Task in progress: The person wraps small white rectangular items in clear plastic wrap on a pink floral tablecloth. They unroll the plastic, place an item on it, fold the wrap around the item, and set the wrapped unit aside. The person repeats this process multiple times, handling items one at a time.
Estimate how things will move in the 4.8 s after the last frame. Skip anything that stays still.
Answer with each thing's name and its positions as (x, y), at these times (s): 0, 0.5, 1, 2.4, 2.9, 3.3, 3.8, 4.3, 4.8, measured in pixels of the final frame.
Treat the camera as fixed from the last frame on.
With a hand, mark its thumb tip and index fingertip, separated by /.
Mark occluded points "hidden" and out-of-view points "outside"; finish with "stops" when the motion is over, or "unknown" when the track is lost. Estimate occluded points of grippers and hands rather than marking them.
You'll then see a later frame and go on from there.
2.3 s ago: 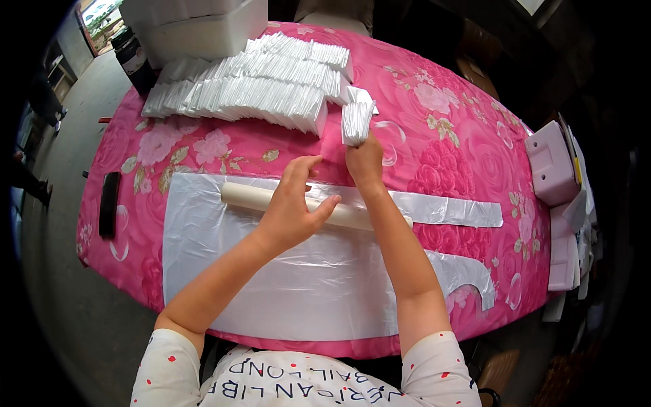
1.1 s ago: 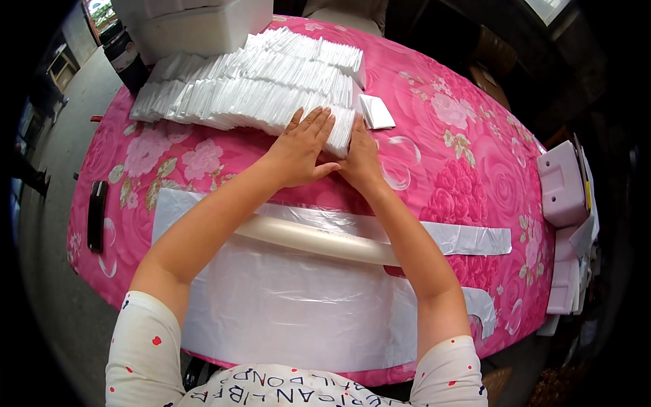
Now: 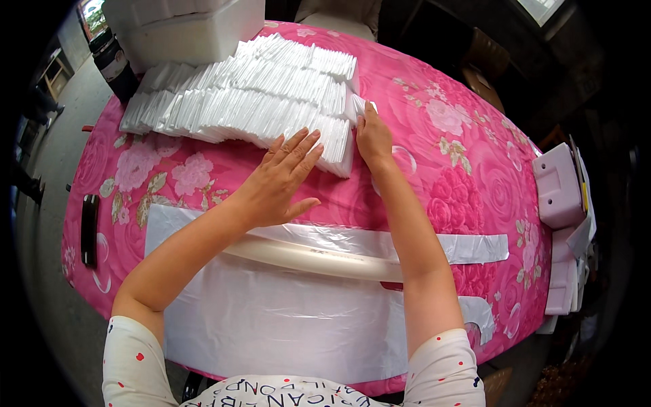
white plastic pipe: (313, 260) (313, 260) (313, 260) (345, 315) (359, 326) (363, 329) (362, 330) (365, 329) (372, 348)
small folded white plastic packet: (366, 109) (366, 106) (355, 100) (367, 116) stops
thin white plastic apron: (300, 303) (300, 303) (300, 303) (300, 303) (300, 303) (300, 303) (326, 303) stops
left hand: (315, 199)/(322, 145) (305, 201)/(313, 147) (309, 206)/(313, 149) (357, 372)/(366, 338) (373, 379)/(382, 351) (371, 381)/(381, 355) (371, 381)/(382, 356) (373, 381)/(385, 355) (360, 349)/(360, 336)
right hand: (355, 119)/(369, 103) (370, 118)/(372, 112) (345, 102)/(360, 101) (382, 341)/(389, 317) (482, 312)/(486, 305) (481, 311)/(488, 299) (478, 315)/(484, 313) (446, 307)/(449, 298) (339, 371)/(341, 358)

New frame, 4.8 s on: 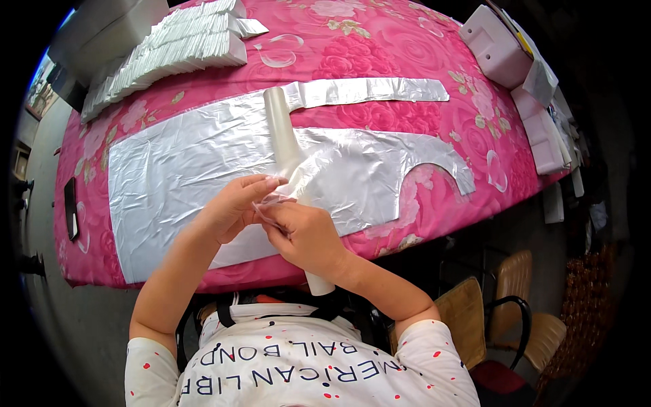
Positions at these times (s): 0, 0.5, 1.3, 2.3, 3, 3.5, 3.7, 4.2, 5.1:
white plastic pipe: (296, 188) (293, 193) (280, 186) (280, 186) (280, 186) (279, 191) (231, 201) (148, 225) (163, 198)
thin white plastic apron: (254, 173) (227, 192) (210, 182) (198, 170) (185, 187) (196, 187) (198, 187) (147, 198) (163, 160)
left hand: (274, 182)/(284, 183) (154, 208)/(156, 206) (276, 208)/(270, 171) (274, 213)/(266, 175) (265, 198)/(262, 160) (219, 115)/(234, 113) (135, 172)/(148, 155) (130, 297)/(131, 280) (165, 271)/(177, 249)
right hand: (267, 223)/(259, 199) (303, 280)/(329, 253) (294, 178)/(303, 196) (356, 9)/(337, 3) (221, 224)/(205, 190) (296, 227)/(279, 187) (210, 262)/(197, 223) (147, 249)/(134, 229) (119, 198)/(139, 171)

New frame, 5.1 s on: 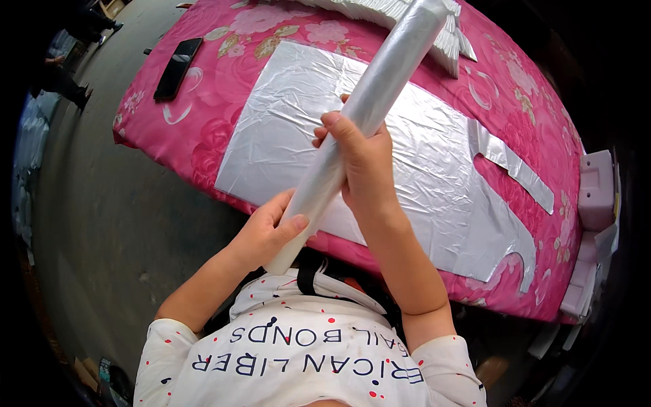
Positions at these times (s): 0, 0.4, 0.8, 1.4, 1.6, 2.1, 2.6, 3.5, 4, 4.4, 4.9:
white plastic pipe: (346, 142) (339, 217) (330, 217) (292, 267) (346, 266) (390, 198) (391, 202) (424, 154) (439, 127) stops
thin white plastic apron: (368, 107) (366, 192) (363, 191) (446, 178) (411, 183) (407, 162) (399, 166) (386, 191) (391, 191) (388, 203) (405, 165)
left hand: (308, 218)/(310, 194) (292, 262)/(306, 272) (280, 261)/(299, 277) (233, 301)/(244, 293) (272, 271)/(279, 248) (361, 275)/(383, 230) (358, 279)/(381, 236) (360, 268)/(384, 251) (345, 265)/(369, 256) (364, 233)/(391, 205) (384, 235)/(396, 188)
right hand: (328, 114)/(344, 99) (448, 122)/(443, 121) (423, 142)/(413, 145) (506, 145)/(503, 144) (477, 130)/(473, 132) (436, 122)/(433, 124) (396, 224)/(399, 191) (430, 170)/(427, 144) (396, 242)/(379, 221) (397, 229)/(392, 212) (406, 187)/(406, 198)

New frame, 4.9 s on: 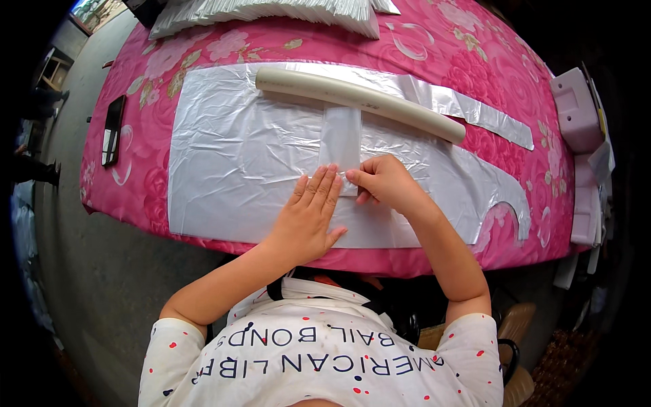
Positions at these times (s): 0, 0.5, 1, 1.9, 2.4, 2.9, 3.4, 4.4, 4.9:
white plastic pipe: (364, 99) (364, 99) (364, 99) (364, 99) (364, 99) (364, 99) (364, 99) (360, 139) (391, 191)
thin white plastic apron: (342, 151) (340, 156) (343, 171) (336, 162) (344, 162) (333, 167) (383, 121) (449, 63) (449, 63)
left hand: (341, 228)/(337, 178) (326, 200)/(336, 168) (319, 208)/(336, 191) (314, 170)/(306, 123) (363, 206)/(340, 139) (293, 257)/(295, 227) (260, 280)/(261, 273) (318, 241)/(325, 204) (398, 250)/(413, 203)
right hand: (348, 174)/(354, 184) (359, 182)/(348, 154) (365, 181)/(346, 168) (349, 165)/(354, 179) (349, 177)/(358, 183) (303, 181)/(310, 137) (263, 276)/(254, 254) (400, 187)/(404, 158) (496, 199)/(504, 182)

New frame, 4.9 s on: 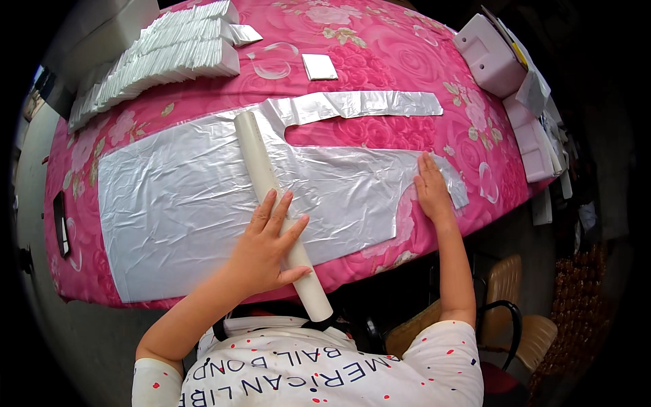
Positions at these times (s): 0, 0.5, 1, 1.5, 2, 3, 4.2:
white plastic pipe: (279, 216) (292, 218) (292, 217) (292, 217) (290, 219) (296, 221) (288, 221)
thin white plastic apron: (244, 198) (248, 198) (244, 200) (226, 196) (222, 206) (206, 203) (211, 195)
left hand: (307, 269)/(306, 220) (319, 272)/(319, 227) (320, 270)/(319, 224) (236, 194)/(265, 198) (184, 229)/(188, 229) (278, 229)/(270, 190) (276, 234)/(267, 194)
right hand: (416, 179)/(420, 159) (436, 175)/(441, 172) (337, 175)/(340, 167) (259, 229)/(255, 209) (282, 281)/(288, 237) (307, 295)/(327, 292) (446, 42)/(434, 28)

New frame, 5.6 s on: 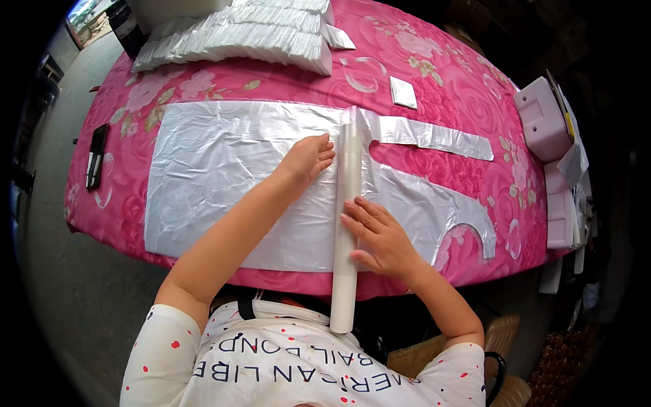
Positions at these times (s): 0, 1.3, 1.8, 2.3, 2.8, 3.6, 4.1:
white plastic pipe: (347, 221) (295, 204) (293, 206) (192, 209) (165, 196) (186, 199) (227, 211)
thin white plastic apron: (259, 183) (235, 183) (225, 192) (179, 192) (168, 177) (187, 164) (238, 173)
left hand: (324, 133)/(328, 139) (217, 226)/(214, 200) (174, 253)/(164, 226) (157, 269)/(145, 244) (182, 279)/(156, 248) (203, 292)/(193, 255) (189, 327)/(234, 298)
right hand: (351, 250)/(345, 218) (306, 303)/(281, 263) (313, 265)/(292, 217) (175, 221)/(163, 195) (149, 197)/(139, 159) (190, 227)/(206, 221) (222, 250)/(207, 215)

